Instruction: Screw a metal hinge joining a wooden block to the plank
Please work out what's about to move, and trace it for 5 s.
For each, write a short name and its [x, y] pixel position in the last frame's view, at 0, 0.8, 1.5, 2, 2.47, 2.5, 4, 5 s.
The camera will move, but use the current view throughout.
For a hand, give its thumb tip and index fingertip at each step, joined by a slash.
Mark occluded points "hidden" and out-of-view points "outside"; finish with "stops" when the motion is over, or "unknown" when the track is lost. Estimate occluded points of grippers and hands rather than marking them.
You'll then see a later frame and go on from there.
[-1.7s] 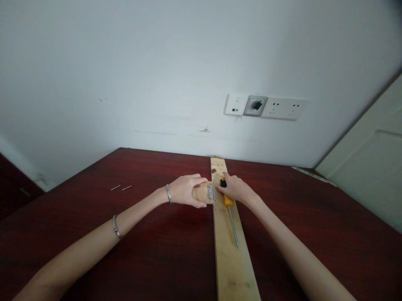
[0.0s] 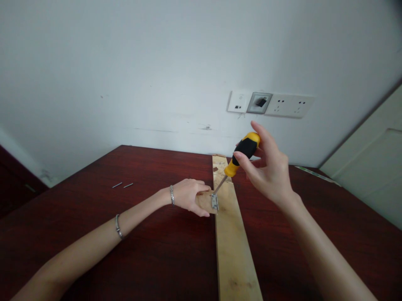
yellow and black screwdriver: [234, 166] [230, 170] [230, 168] [226, 167] [226, 160] [225, 160] [220, 159] [223, 162]
left hand: [208, 219]/[208, 197] [209, 221]/[208, 198] [210, 220]/[208, 198] [210, 219]/[208, 196] [209, 215]/[207, 193] [209, 215]/[207, 193] [210, 210]/[207, 192] [210, 211]/[206, 193]
right hand: [235, 155]/[248, 123] [228, 164]/[234, 133] [232, 161]/[235, 132] [228, 161]/[227, 135] [226, 145]/[228, 126] [226, 145]/[228, 127] [220, 152]/[223, 125] [218, 150]/[224, 129]

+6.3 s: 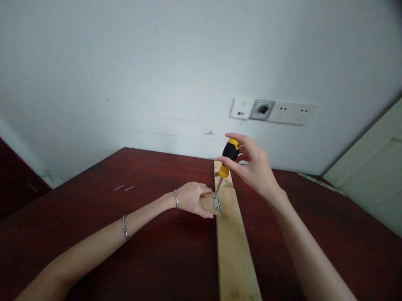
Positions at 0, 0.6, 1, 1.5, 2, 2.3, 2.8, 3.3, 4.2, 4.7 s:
yellow and black screwdriver: [225, 169] [241, 163] [240, 163] [239, 164] [234, 169] [232, 171] [230, 172] [225, 174] [229, 173] [230, 174]
right hand: [222, 159]/[225, 136] [241, 146]/[251, 125] [241, 146]/[252, 125] [241, 146]/[250, 126] [234, 155]/[244, 130] [234, 157]/[243, 131] [231, 159]/[238, 133] [228, 164]/[229, 139] [231, 162]/[232, 135] [232, 164]/[230, 139]

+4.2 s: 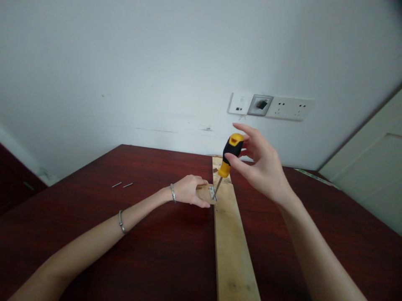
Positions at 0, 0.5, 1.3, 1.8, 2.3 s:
yellow and black screwdriver: [225, 167] [227, 168] [226, 167] [234, 163] [253, 152]
small wooden block: [205, 194] [207, 195] [206, 194] [207, 196] [212, 204]
metal hinge: [212, 192] [213, 193] [213, 193] [214, 195] [220, 203]
left hand: [211, 209]/[208, 192] [212, 210]/[210, 192] [210, 210]/[209, 191] [210, 212]/[210, 191] [216, 221]/[217, 196]
right hand: [228, 156]/[229, 129] [229, 158]/[227, 133] [227, 154]/[236, 125] [236, 148]/[249, 119] [258, 137]/[285, 105]

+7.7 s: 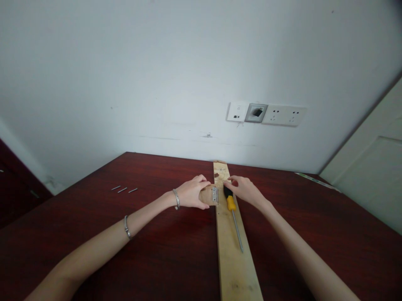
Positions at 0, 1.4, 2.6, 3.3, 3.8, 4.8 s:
small wooden block: [209, 196] [206, 193] [94, 225] [86, 228] stops
metal hinge: [215, 195] [219, 188] [163, 184] [149, 202] [151, 204] [163, 199]
left hand: [208, 210]/[212, 187] [205, 206]/[208, 186] [91, 242]/[100, 216] [147, 204]/[147, 203] [151, 204]/[154, 194] [149, 220]/[143, 218]
right hand: [225, 183]/[226, 181] [217, 185]/[217, 188] [156, 181]/[162, 182] [140, 199]/[146, 200] [149, 199]/[150, 202] [163, 195]/[163, 197]

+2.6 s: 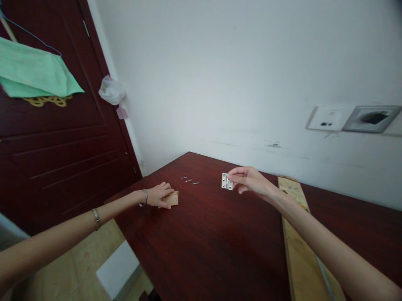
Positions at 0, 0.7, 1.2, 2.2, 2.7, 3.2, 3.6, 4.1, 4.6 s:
metal hinge: [227, 181] [214, 192] [215, 194] [221, 196] [214, 196] [193, 195] stops
silver screw: [184, 177] [184, 177] [184, 177] [184, 177] [184, 177] [184, 177] [184, 177] [190, 180] [195, 171]
silver screw: hidden hidden hidden [206, 209] [201, 202] [173, 184] [171, 186] hidden hidden
left hand: [169, 209]/[174, 193] [212, 194]/[211, 194] [216, 196]/[217, 188] [208, 210]/[203, 206] [197, 204]/[197, 206] [170, 184]/[170, 186] [168, 187]/[169, 186] [187, 183]/[188, 182] [197, 172]/[196, 170]
right hand: [225, 177]/[227, 180] [211, 189]/[212, 191] [214, 191]/[215, 194] [221, 192]/[221, 194] [213, 191]/[213, 194] [191, 190]/[193, 190] [192, 189]/[193, 189] [197, 183]/[199, 179] [200, 181]/[201, 178]

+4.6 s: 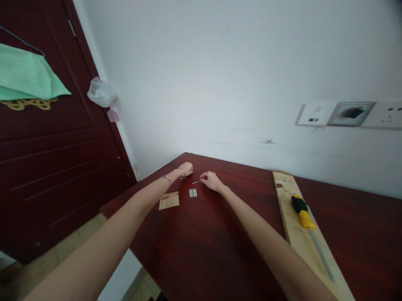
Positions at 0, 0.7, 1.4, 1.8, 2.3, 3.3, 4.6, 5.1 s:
yellow and black screwdriver: [307, 221] [307, 221] [306, 221] [314, 217] outside [338, 205] [216, 180] [211, 179]
long wooden plank: [301, 234] [301, 234] [301, 234] [301, 234] [308, 260] [238, 173] [178, 164] hidden
right hand: [199, 181]/[200, 178] [279, 191]/[281, 177] [284, 198]/[288, 188] [293, 194]/[294, 197] [354, 203]/[349, 205] [311, 184]/[309, 187] [210, 170]/[212, 169] [206, 169]/[209, 167]

